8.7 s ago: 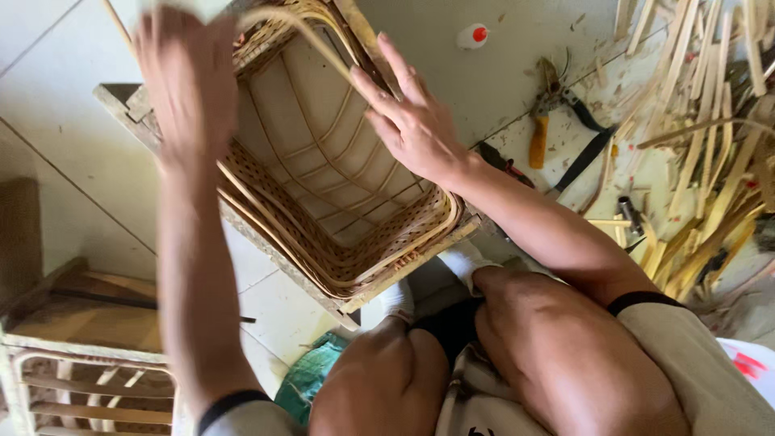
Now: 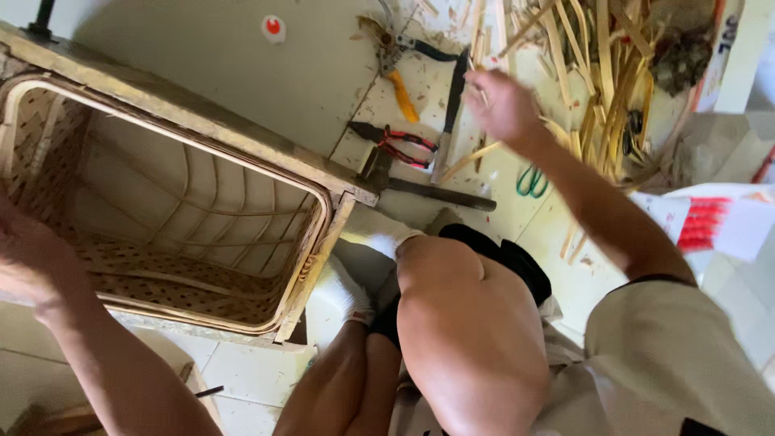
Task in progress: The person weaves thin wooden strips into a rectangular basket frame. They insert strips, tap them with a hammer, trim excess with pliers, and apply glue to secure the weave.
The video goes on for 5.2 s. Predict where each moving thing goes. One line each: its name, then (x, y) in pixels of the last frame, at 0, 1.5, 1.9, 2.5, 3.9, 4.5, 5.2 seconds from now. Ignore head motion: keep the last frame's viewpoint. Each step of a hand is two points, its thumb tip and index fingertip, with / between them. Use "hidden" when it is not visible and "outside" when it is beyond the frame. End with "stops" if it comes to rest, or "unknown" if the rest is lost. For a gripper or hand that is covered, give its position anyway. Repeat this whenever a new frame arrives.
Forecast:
woven basket in wooden frame: hidden hidden hidden (159, 201) (154, 197) (152, 194) (145, 192)
long thin wooden rim strip: hidden hidden hidden (177, 289) (169, 278) (152, 285) (152, 284)
pruning shears with orange and black handles: (397, 51) (135, 165) (125, 161) (122, 151) outside stops
right hand: (462, 84)/(466, 66) (156, 189)/(155, 176) (140, 184)/(113, 153) (133, 173)/(138, 167) (3, 120)/(43, 132) (40, 135)/(53, 121) (42, 137)/(51, 124)

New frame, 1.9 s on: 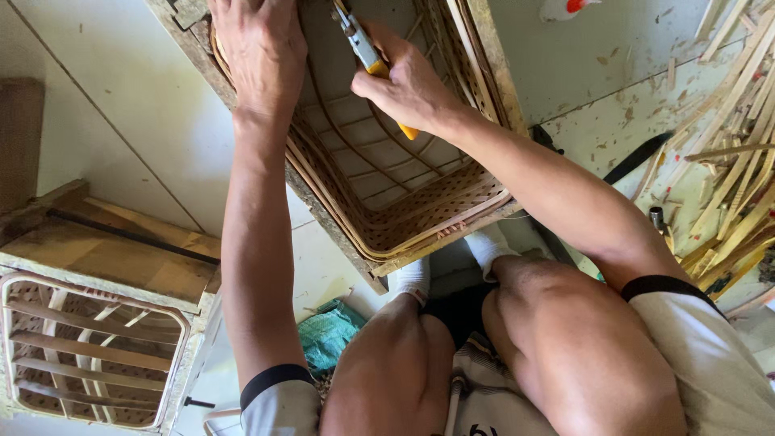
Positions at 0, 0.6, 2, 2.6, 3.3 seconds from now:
pruning shears with orange and black handles: (366, 55) (368, 43) (658, 24) stops
right hand: (363, 84)/(358, 39) (357, 67)/(362, 64) outside outside outside

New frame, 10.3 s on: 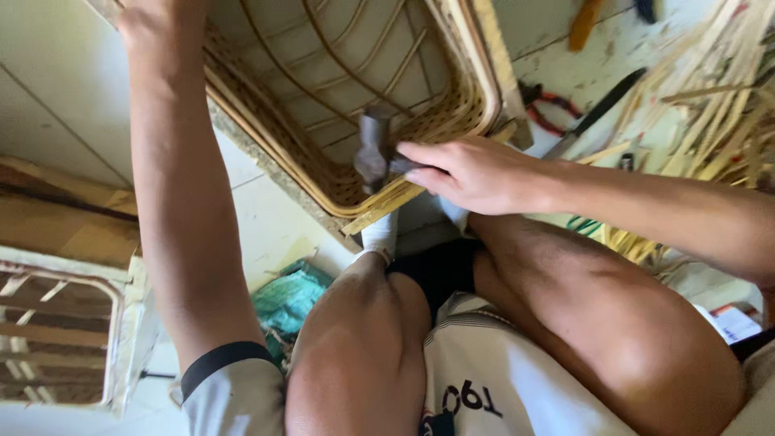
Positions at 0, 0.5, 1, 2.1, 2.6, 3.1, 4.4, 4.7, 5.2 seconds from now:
woven basket in wooden frame: hidden hidden (325, 24) hidden hidden outside hidden (331, 32) (324, 24)
long thin wooden rim strip: hidden hidden (270, 137) hidden hidden (291, 125) hidden (286, 147) (291, 139)
dark-handled hammer: (400, 161) (379, 177) (591, 17) (593, 74) (566, 84) outside (585, 99) (569, 105) (565, 124)
right hand: (412, 175)/(396, 143) (382, 185)/(369, 157) outside (563, 63)/(573, 34) (543, 66)/(558, 39) outside (571, 97)/(587, 67) (557, 108)/(568, 85) (342, 137)/(339, 117)

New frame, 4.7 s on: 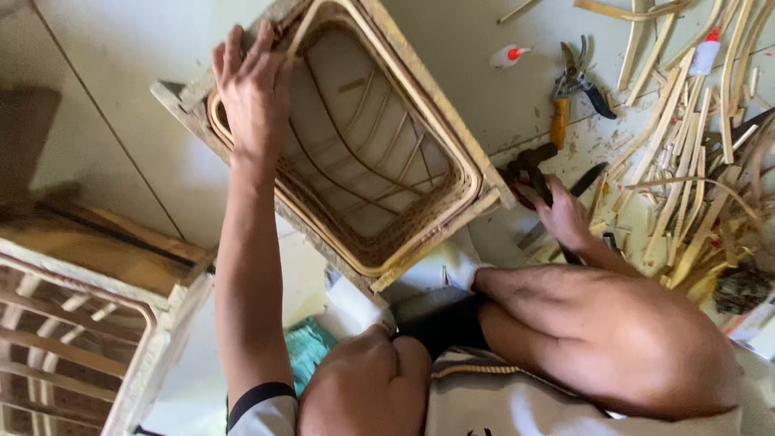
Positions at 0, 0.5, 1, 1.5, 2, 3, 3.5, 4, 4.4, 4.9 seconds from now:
woven basket in wooden frame: (351, 133) (346, 128) (352, 132) (351, 134) (356, 134) (347, 142) (350, 149) (354, 148) (330, 144) (308, 146)
long thin wooden rim strip: (309, 212) (313, 206) (303, 212) (305, 212) (306, 204) (306, 210) (307, 211) (315, 224) (280, 221) (261, 222)
left hand: (292, 49)/(285, 52) (297, 54)/(287, 54) (295, 68)/(285, 68) (285, 62)/(276, 63) (281, 51)/(267, 42) unknown
right hand: (535, 196)/(542, 178) (353, 203)/(351, 190) (279, 198)/(275, 192) (272, 201)/(280, 196) (291, 162)/(288, 149) (391, 83)/(363, 74) (322, 21)/(304, 36) unknown

